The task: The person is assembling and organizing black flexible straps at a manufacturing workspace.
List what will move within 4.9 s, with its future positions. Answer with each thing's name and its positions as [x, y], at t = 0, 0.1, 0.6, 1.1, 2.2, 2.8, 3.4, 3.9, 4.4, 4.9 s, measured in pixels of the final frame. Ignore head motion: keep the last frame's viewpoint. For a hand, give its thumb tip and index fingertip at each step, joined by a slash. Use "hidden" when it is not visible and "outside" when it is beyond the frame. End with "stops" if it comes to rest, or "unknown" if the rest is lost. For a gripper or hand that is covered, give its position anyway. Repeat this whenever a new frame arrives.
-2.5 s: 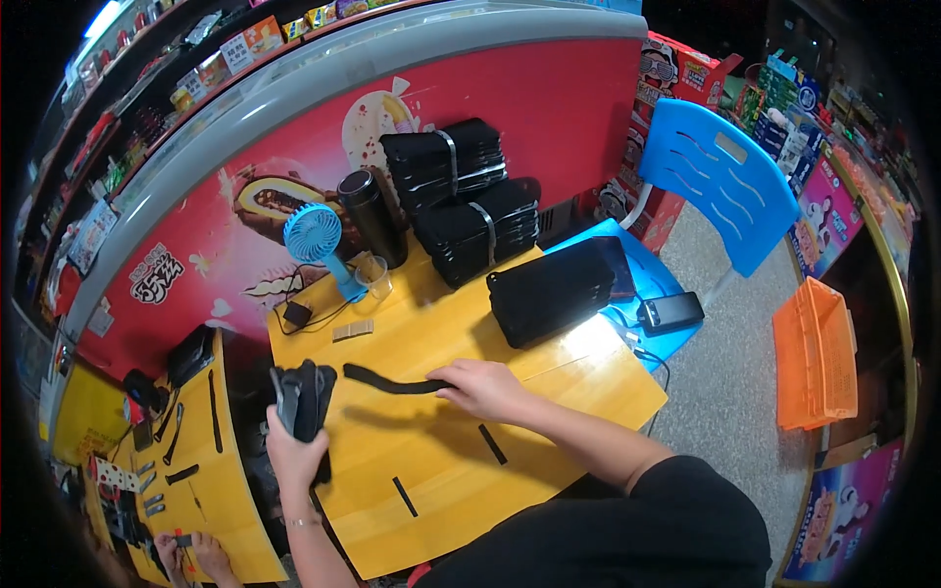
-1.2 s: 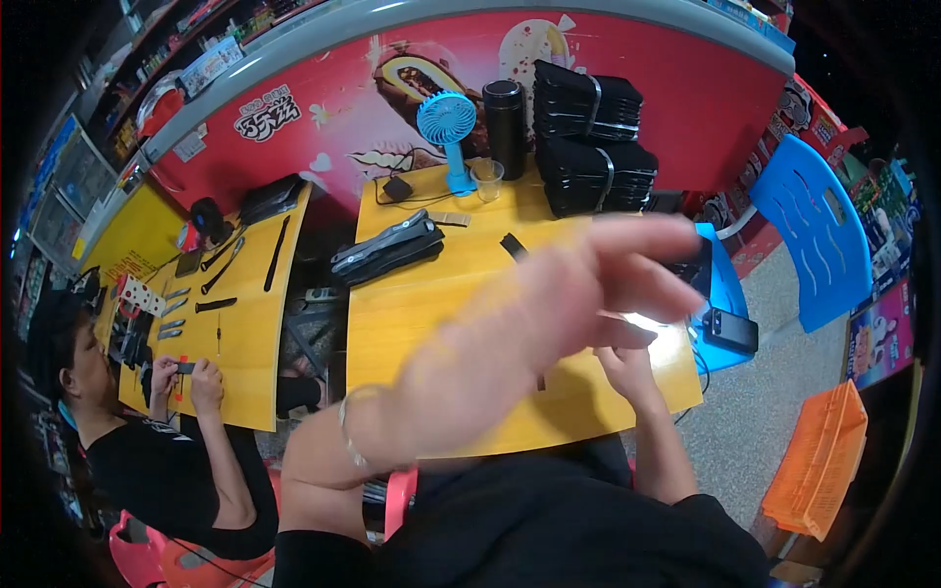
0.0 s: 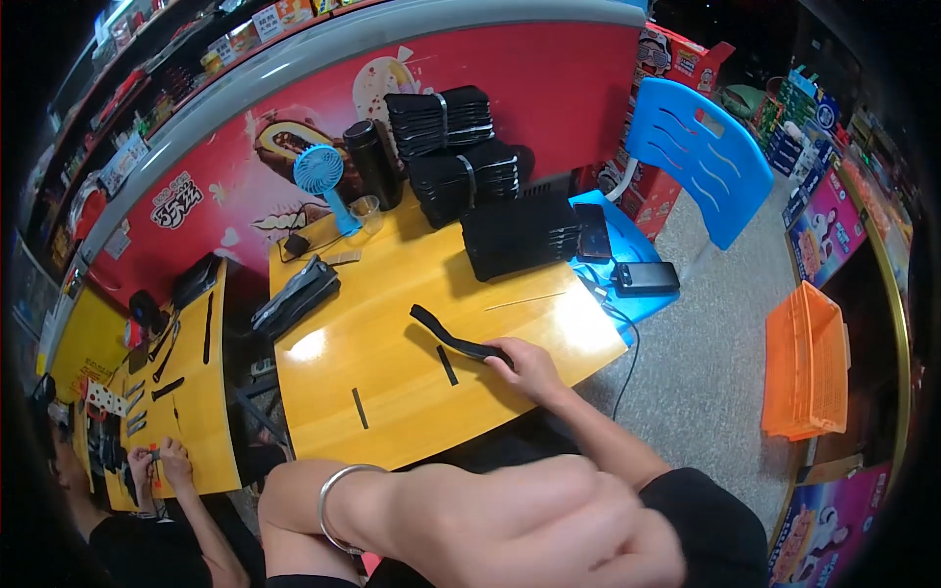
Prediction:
thin stack of black straps: [456, 343] [454, 346] [452, 346] [454, 345] [452, 348] [455, 347] [449, 418] [334, 412] [337, 412] [391, 427]
thin wooden stick: [525, 301] [525, 301] [525, 301] [525, 301] [525, 301] [525, 301] [525, 301] [515, 302] [502, 326] hidden
left hand: [632, 509]/[622, 511] [623, 510]/[596, 522] outside [468, 564]/[486, 568] [188, 542]/[176, 494] [186, 542]/[185, 499] [432, 439]/[424, 418] [341, 434]/[359, 431] [361, 432]/[366, 419] [402, 439]/[385, 423]
right hand: [493, 356]/[493, 343] [493, 357]/[493, 344] [491, 358]/[491, 346] [492, 359]/[492, 345] [496, 363]/[493, 343] [494, 361]/[492, 343] [481, 412]/[472, 391] [536, 304]/[535, 288] [522, 324]/[519, 318] [412, 433]/[394, 403]

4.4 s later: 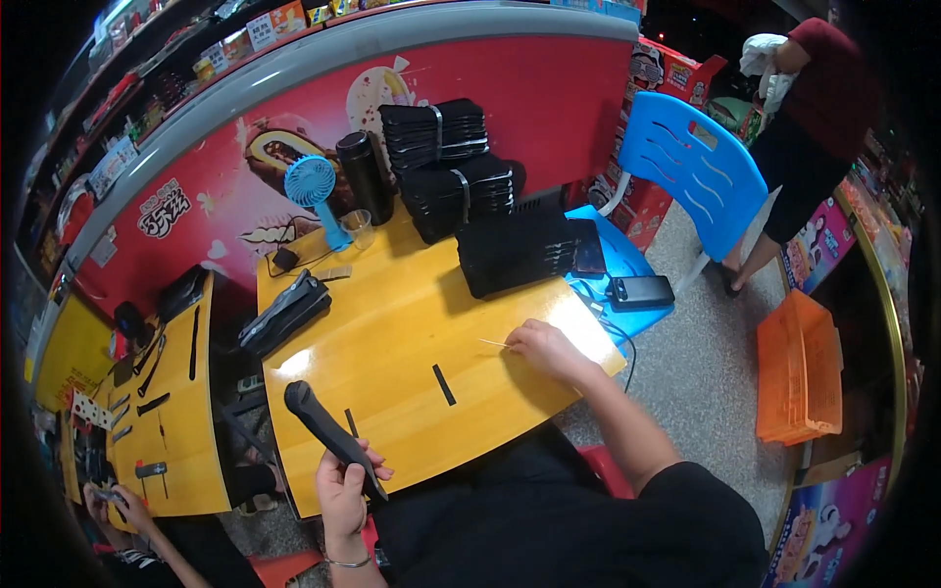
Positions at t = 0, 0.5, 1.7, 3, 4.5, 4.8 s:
thin stack of black straps: [332, 434] [390, 449] [391, 372] [395, 382] [342, 414] [333, 425]
thin wooden stick: [500, 344] hidden hidden hidden [422, 403] [413, 423]
left hand: [358, 455]/[362, 440] [400, 461]/[382, 444] [315, 514]/[331, 526] unknown
right hand: [519, 342]/[516, 335] [413, 455]/[393, 424] [436, 404]/[400, 388] [444, 407]/[424, 386] [444, 407]/[419, 386] [442, 416]/[411, 403]

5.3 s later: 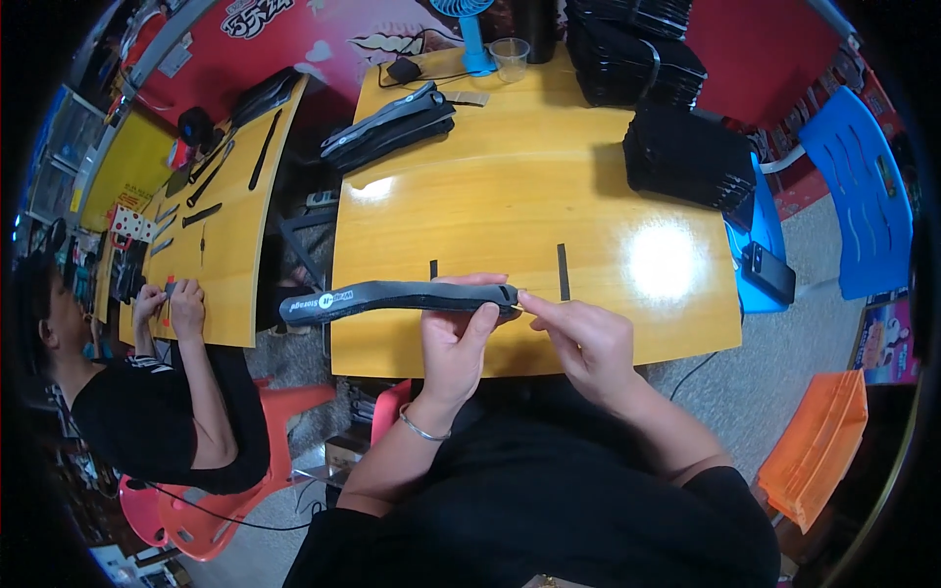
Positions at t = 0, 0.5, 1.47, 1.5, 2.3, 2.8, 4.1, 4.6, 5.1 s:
thin stack of black straps: [404, 295] [431, 362] [399, 289] [397, 292] [401, 245] [451, 220] [485, 240] [536, 266] [438, 320]
thin wooden stick: hidden hidden hidden hidden hidden hidden [472, 376] [529, 287] [582, 199]
left hand: [496, 300]/[485, 276] [511, 313]/[483, 291] [503, 302]/[480, 263] [505, 305]/[479, 265] [504, 310]/[453, 245] [491, 324]/[491, 264] [498, 365]/[521, 317] [515, 356]/[536, 333] [404, 382]/[414, 372]
right hand: [554, 320]/[528, 292] [555, 321]/[530, 287] [523, 315]/[505, 283] [521, 316]/[504, 284] [516, 319]/[500, 297] [522, 324]/[511, 310] [497, 370]/[496, 358] [524, 333]/[508, 310] [909, 245]/[892, 219]

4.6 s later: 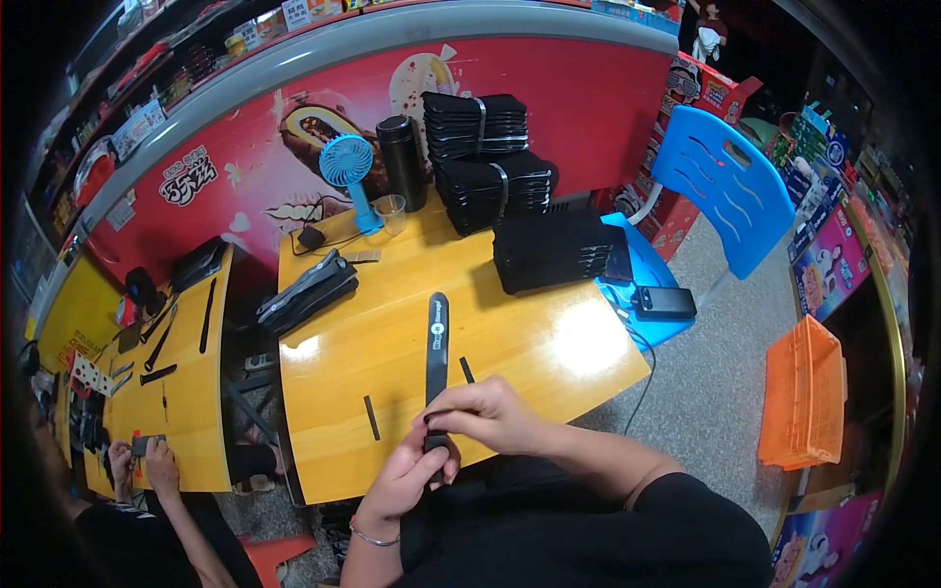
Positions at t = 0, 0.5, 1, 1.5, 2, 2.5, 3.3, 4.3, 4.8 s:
thin stack of black straps: [437, 375] [382, 438] [170, 463] [113, 456] [250, 389] [308, 361] [343, 385] [346, 398] [347, 398]
single black strap with white logo: hidden [666, 256] [491, 253] [492, 307] [492, 311] [487, 302] [490, 278] [491, 286] [491, 286]
thin wooden stick: [432, 389] [453, 318] [472, 257] [493, 353] [497, 342] [495, 330] [492, 310] hidden hidden
left hand: [445, 445]/[455, 424] [368, 491]/[375, 484] [258, 528]/[305, 529] outside outside [336, 414]/[388, 399] [380, 413]/[383, 384] [399, 415]/[385, 390] [397, 414]/[383, 393]
right hand: [440, 423]/[424, 410] [734, 207]/[707, 202] [495, 249]/[483, 239] [499, 362]/[498, 352] [503, 347]/[503, 333] [505, 338]/[501, 323] [509, 310]/[501, 299] [452, 397]/[433, 371] [463, 413]/[436, 403]

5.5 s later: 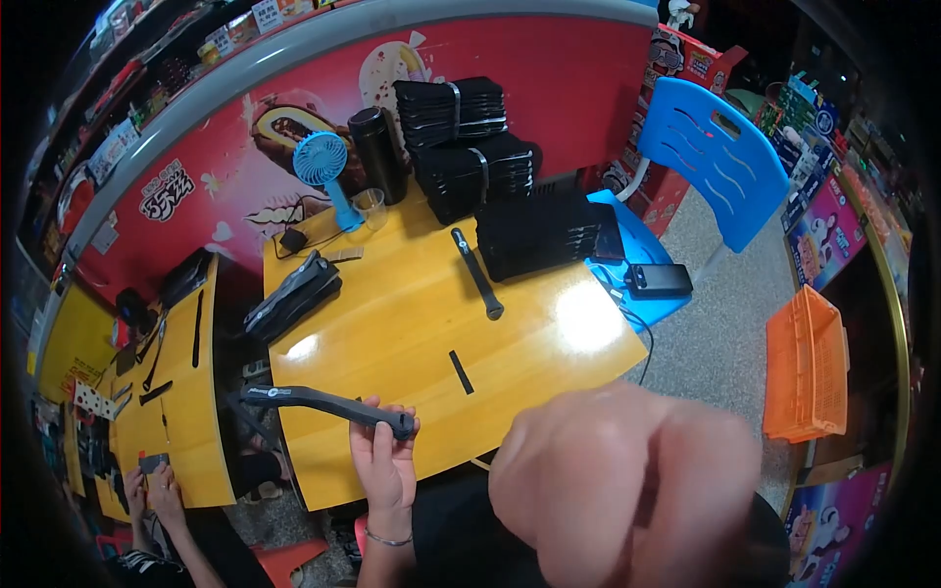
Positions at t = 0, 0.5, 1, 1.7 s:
right hand: [654, 484]/[585, 513] outside outside [447, 410]/[423, 388]

